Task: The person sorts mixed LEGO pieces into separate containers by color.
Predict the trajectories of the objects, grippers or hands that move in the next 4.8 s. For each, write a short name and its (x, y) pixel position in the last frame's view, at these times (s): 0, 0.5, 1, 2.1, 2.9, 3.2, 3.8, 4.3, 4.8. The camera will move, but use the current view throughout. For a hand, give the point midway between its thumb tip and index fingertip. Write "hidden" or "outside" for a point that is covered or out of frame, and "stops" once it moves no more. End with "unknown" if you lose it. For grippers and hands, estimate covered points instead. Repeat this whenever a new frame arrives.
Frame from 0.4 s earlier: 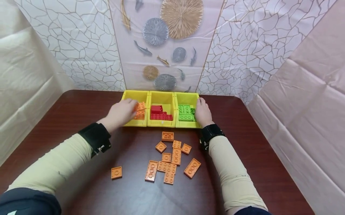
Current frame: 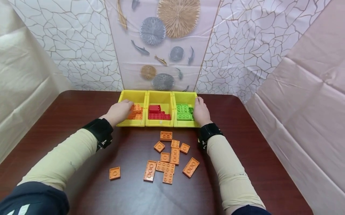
upside-down orange 2x4 LEGO plate: (150, 171) (150, 171) (150, 171) (151, 172) (135, 122) (131, 110) (139, 103) (139, 108) hidden
left hand: (136, 109) (139, 111) (140, 111) (156, 169) (141, 126) (136, 111) (141, 105) (143, 105) (145, 109)

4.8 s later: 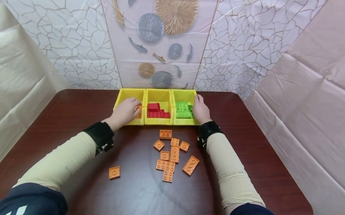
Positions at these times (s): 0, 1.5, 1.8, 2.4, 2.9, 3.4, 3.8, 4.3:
orange 2x4 LEGO plate: (165, 165) (167, 164) (152, 131) (135, 102) stops
left hand: (144, 107) (167, 160) (152, 133) (135, 103) (140, 104) (144, 104) (167, 131) (168, 133)

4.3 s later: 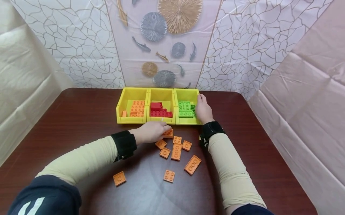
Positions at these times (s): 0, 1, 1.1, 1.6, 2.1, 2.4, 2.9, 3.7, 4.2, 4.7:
orange 2x3 LEGO plate: (168, 134) (130, 111) stops
upside-down orange 2x2 LEGO plate: (161, 144) (161, 144) (161, 144) (161, 144) (161, 144) (161, 145) (141, 117) (139, 112) stops
left hand: (171, 132) (135, 113) (135, 113) (138, 114) (164, 140) (166, 145) (148, 119) (144, 113) (132, 153) (127, 174)

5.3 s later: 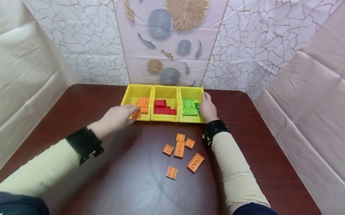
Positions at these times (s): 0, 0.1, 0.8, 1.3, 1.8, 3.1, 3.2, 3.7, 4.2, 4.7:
upside-down orange 2x2 LEGO plate: (136, 113) (138, 106) (144, 101) (144, 103) stops
upside-down orange 2x2 LEGO plate: (168, 150) (168, 150) (168, 150) (168, 150) (168, 150) (138, 103) stops
left hand: (142, 116) (144, 109) (148, 102) (149, 101) (169, 134) (143, 102) (143, 102) (145, 102) (178, 141) (182, 151)

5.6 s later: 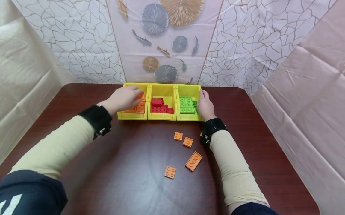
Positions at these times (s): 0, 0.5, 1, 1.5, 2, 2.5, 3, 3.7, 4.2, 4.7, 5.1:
orange 2x2 LEGO plate: (178, 136) (178, 136) (178, 136) (178, 136) (180, 137) (173, 136) (133, 93) (141, 93) (136, 95) stops
upside-down orange 2x2 LEGO plate: (188, 142) (188, 142) (188, 142) (188, 142) (188, 142) (188, 142) (188, 142) (188, 142) (188, 142) (189, 143) (181, 134)
left hand: (147, 99) (148, 94) (148, 93) (176, 120) (184, 137) (177, 132) (141, 95) (149, 94) (178, 119) (192, 141) (183, 133)

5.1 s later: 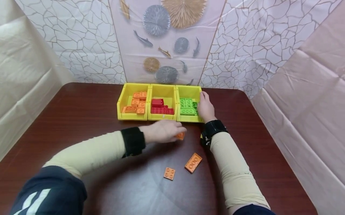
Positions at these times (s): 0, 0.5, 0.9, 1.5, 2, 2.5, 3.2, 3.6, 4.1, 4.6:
upside-down orange 2x2 LEGO plate: (181, 136) (133, 93) (136, 93) (136, 94) (136, 94) (136, 94) hidden hidden hidden hidden
upside-down orange 2x4 LEGO plate: (194, 163) (194, 163) (194, 163) (194, 163) (194, 164) (187, 160) (139, 96) (142, 97) (140, 100) (140, 100)
left hand: (183, 134) (138, 94) (140, 93) (173, 122) (200, 166) (191, 156) (143, 104) (145, 100) (149, 105) (176, 168)

